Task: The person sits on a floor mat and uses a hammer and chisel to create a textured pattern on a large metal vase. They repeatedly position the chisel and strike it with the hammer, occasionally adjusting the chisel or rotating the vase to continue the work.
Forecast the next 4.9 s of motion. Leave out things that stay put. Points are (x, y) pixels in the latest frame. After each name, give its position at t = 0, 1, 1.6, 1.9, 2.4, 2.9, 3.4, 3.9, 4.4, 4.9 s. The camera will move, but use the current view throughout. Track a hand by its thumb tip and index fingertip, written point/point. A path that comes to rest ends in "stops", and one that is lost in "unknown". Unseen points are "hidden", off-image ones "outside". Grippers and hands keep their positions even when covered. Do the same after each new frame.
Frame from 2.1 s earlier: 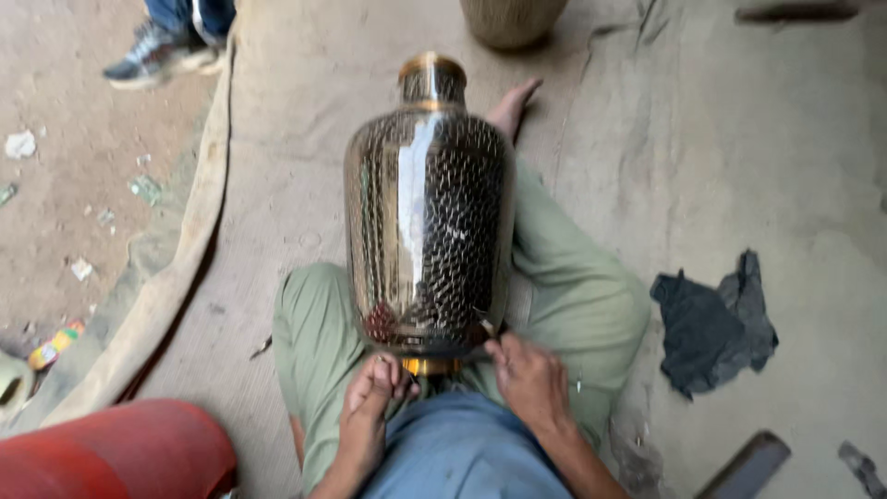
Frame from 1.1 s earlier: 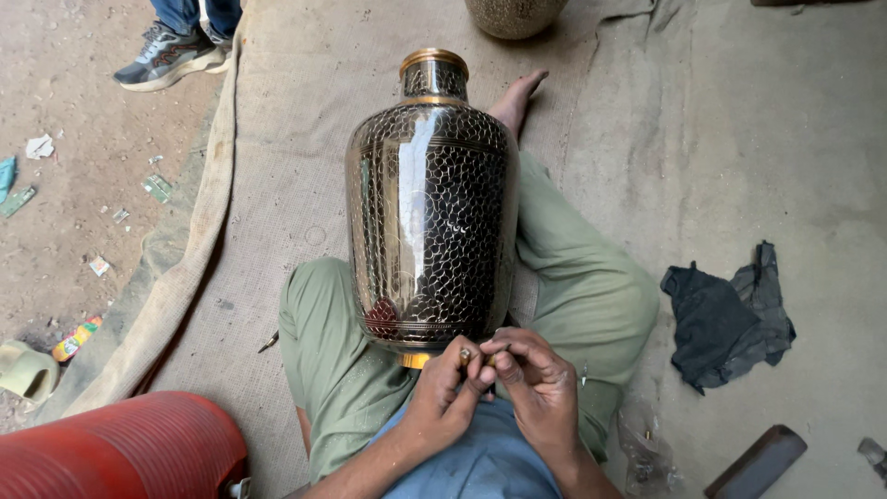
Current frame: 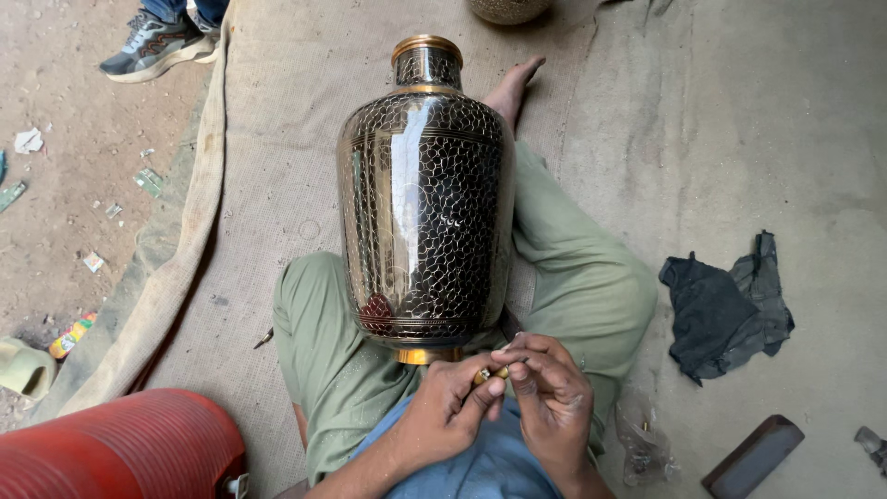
brown chisel handle with brass ferrule: (481, 376) (462, 377) (454, 366) (449, 364) (452, 374) (445, 364) (449, 378) (447, 401) (445, 373) (455, 390)
short dark chisel handle with brass ferrule: (500, 373) (480, 371) (466, 354) (461, 353) (463, 364) (458, 356) (459, 369) (457, 391) (457, 365) (466, 383)
left hand: (502, 383)/(506, 383) (480, 375)/(480, 390) (501, 367)/(495, 357) (495, 363)/(490, 360) (495, 367)/(494, 361) (487, 365)/(490, 358) (492, 368)/(488, 353) (488, 375)/(486, 367) (487, 371)/(486, 347) (496, 372)/(493, 358)
right hand: (516, 367)/(502, 356) (576, 376)/(570, 363) (518, 352)/(508, 342) (510, 357)/(503, 345) (508, 362)/(508, 346) (511, 361)/(510, 343) (507, 361)/(507, 346) (520, 353)/(518, 337) (516, 359)/(517, 336) (508, 367)/(510, 348)

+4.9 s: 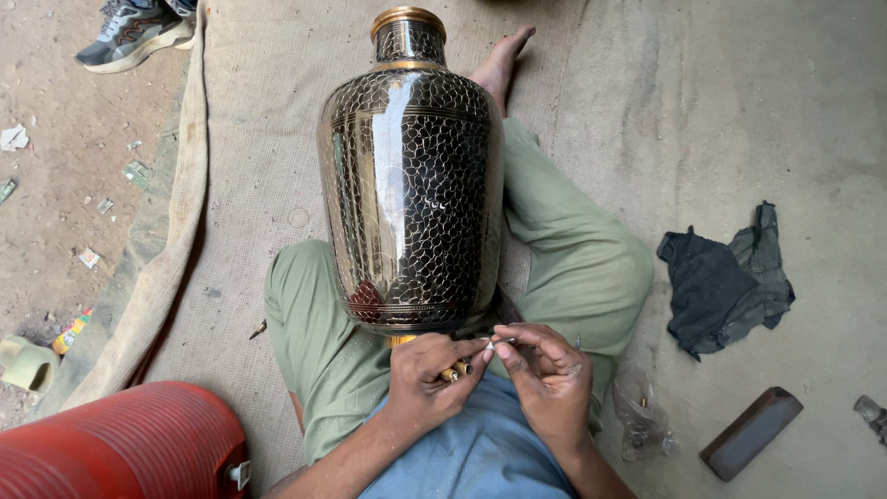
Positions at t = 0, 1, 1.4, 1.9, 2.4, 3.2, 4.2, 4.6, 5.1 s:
brown chisel handle with brass ferrule: (449, 374) (437, 347) (435, 341) (437, 348) (437, 346) (441, 354) (482, 347) (487, 362) (489, 372)
short dark chisel handle with brass ferrule: (460, 367) (450, 340) (449, 333) (449, 339) (447, 340) (454, 350) (615, 374) (660, 381) (653, 357)
thin steel chisel bit: (500, 341) (493, 346) (492, 350) (495, 348) (496, 350) (501, 343) (650, 333) (685, 387) (529, 352)
small white paper wrap: (489, 345) (479, 345) (478, 350) (481, 348) (484, 349) (488, 346) (635, 333) (673, 384) (518, 353)
left hand: (490, 355)/(486, 341) (473, 347)/(475, 351) (468, 339)/(470, 346) (485, 360)/(483, 342) (476, 344)/(477, 348) (483, 354)/(483, 346) (488, 361)/(501, 352) (480, 354)/(500, 357) (494, 361)/(500, 355)
right hand: (503, 349)/(504, 330) (490, 358)/(491, 333) (493, 357)/(497, 325) (498, 354)/(503, 325) (498, 354)/(506, 320) (502, 352)/(517, 312) (646, 331)/(669, 315) (678, 367)/(703, 358) (535, 354)/(551, 322)

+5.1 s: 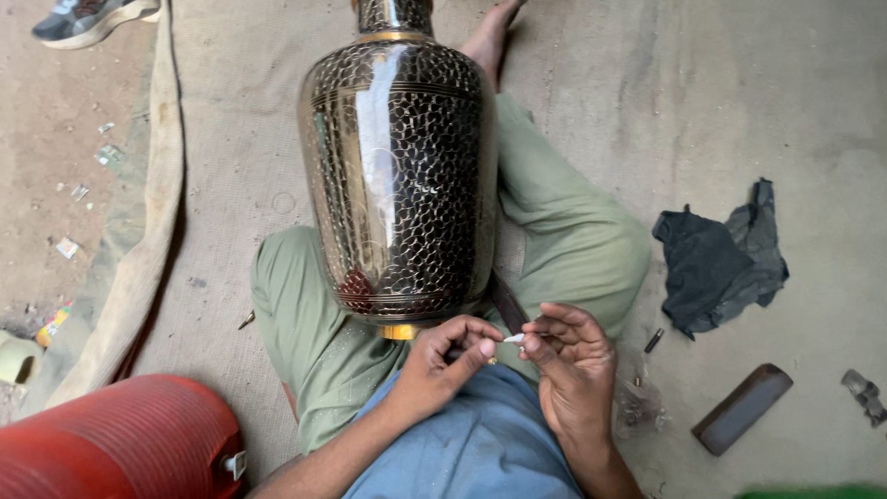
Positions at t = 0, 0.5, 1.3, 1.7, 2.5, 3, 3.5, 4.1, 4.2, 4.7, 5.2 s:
brown chisel handle with brass ferrule: (485, 358) (456, 346) (469, 347) (463, 337) (452, 317) (447, 325) (458, 343) (449, 333) (451, 336) (452, 337) (450, 329)
thin steel chisel bit: (525, 337) (498, 340) (493, 358) (493, 363) (477, 363) (480, 357) (483, 359) (479, 369) stops
small white paper wrap: (514, 338) (490, 333) (484, 353) (486, 359) (472, 354) (477, 350) (476, 342) (475, 360) (473, 362) stops
left hand: (490, 348)/(497, 341) (482, 341)/(484, 334) (470, 333)/(472, 343) (475, 347)/(476, 337) (457, 322)/(452, 284) (451, 333)/(453, 298) (469, 349)/(474, 323) (446, 319)/(456, 304) (441, 314)/(455, 303) (438, 313)/(459, 297) (438, 311)/(463, 291)
right hand: (532, 339)/(548, 307) (508, 352)/(513, 330) (497, 363)/(501, 349) (495, 367)/(499, 353) (502, 351)/(479, 366) (490, 370)/(479, 380) (508, 354)/(479, 372) (490, 382)/(479, 388) (487, 384)/(478, 390) (484, 390)/(477, 396) (483, 392)/(481, 396)

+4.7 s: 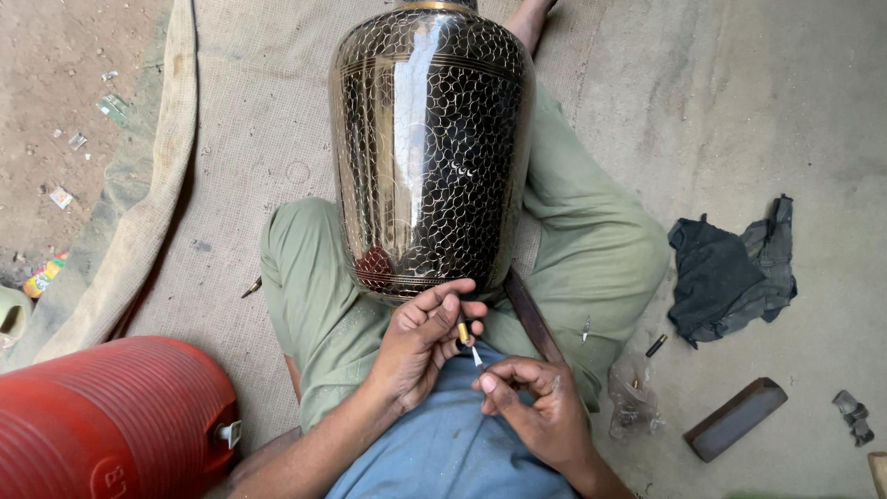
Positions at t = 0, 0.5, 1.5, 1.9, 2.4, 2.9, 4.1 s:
brown chisel handle with brass ferrule: (460, 324) (459, 316) (464, 324) (473, 333) (462, 320) (468, 327) (371, 239)
thin steel chisel bit: (480, 365) (482, 366) (480, 365) (484, 372) (471, 367) (475, 369) (388, 280)
flat wooden mallet stick: (531, 317) (531, 317) (531, 317) (531, 317) (531, 317) (531, 317) (514, 298)
left hand: (449, 299)/(470, 285) (449, 298)/(475, 280) (462, 311)/(469, 296) (481, 333)/(482, 319) (467, 311)/(473, 300) (478, 323)/(480, 319) (382, 257)/(373, 213)
right hand: (489, 381)/(480, 386) (488, 382)/(484, 386) (486, 377)/(483, 383) (487, 382)/(478, 390) (489, 369)/(468, 390) (477, 381)/(468, 397) (515, 312)/(534, 297)

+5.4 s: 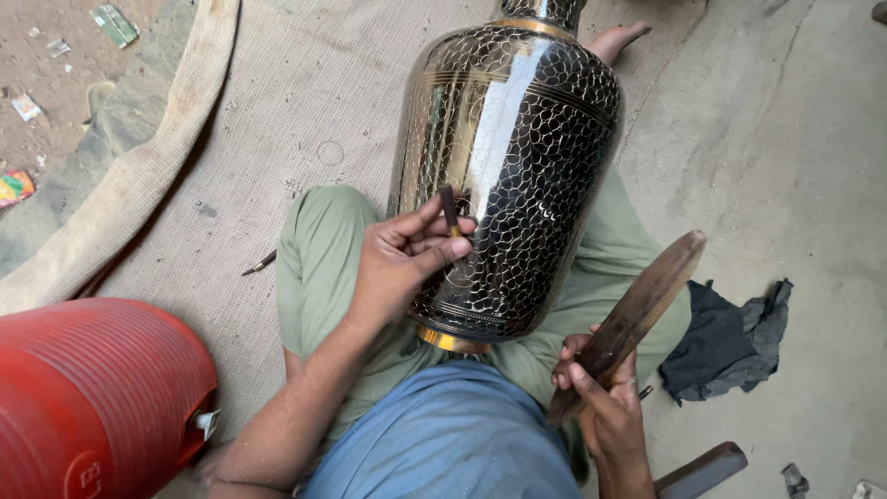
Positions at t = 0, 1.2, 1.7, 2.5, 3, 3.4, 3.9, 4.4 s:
brown chisel handle with brass ferrule: (449, 211) (535, 287) (489, 230) (421, 254) (435, 322) (426, 332) (419, 326) (416, 332)
thin steel chisel bit: (459, 263) hidden (476, 288) (477, 364) stops
flat wooden mallet stick: (631, 322) (635, 323) (594, 317) hidden hidden hidden hidden hidden
left hand: (461, 245)/(455, 194) (505, 297)/(535, 287) (486, 257)/(498, 217) (440, 281)/(446, 258) (451, 344)/(446, 331) (475, 355)/(437, 346) (461, 353)/(427, 339) (464, 353)/(427, 344)
right hand: (574, 368)/(594, 326) (611, 345)/(635, 322) (564, 351)/(586, 331) (482, 370)/(469, 376) (482, 373)/(478, 359) (476, 374)/(485, 360) (478, 373)/(495, 359) (482, 370)/(484, 357)

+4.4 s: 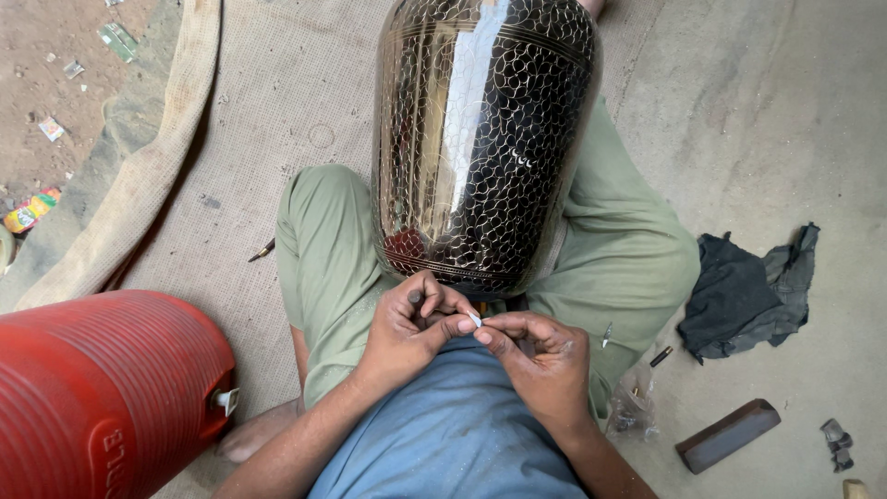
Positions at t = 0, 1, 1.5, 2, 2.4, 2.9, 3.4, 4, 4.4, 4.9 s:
brown chisel handle with brass ferrule: (416, 301) (415, 303) (396, 297) (348, 271) (314, 267) (331, 269) (414, 306) (422, 310) (430, 297) (428, 283)
thin steel chisel bit: (481, 326) (488, 324) (478, 326) (480, 321) (472, 321) (465, 328) (434, 337) (441, 332) (456, 337) (446, 334)
small white paper wrap: (475, 320) (477, 318) (467, 317) (418, 282) (360, 289) (358, 287) stops
left hand: (465, 319)/(427, 311) (465, 319)/(427, 314) (437, 298)/(400, 301) (401, 277)/(364, 284) (350, 281)/(320, 287) (320, 242)/(339, 259) (386, 271)/(413, 284) (397, 278)/(420, 286) (439, 290)/(448, 294) (450, 292)/(455, 271)
right hand: (483, 333)/(485, 321) (484, 331)/(501, 323) (482, 332)/(494, 324) (482, 332)/(499, 320) (473, 333)/(485, 321) (465, 341)/(478, 327) (438, 352)/(452, 337) (440, 343)/(454, 333) (447, 350)/(464, 327) (479, 326)/(467, 317)

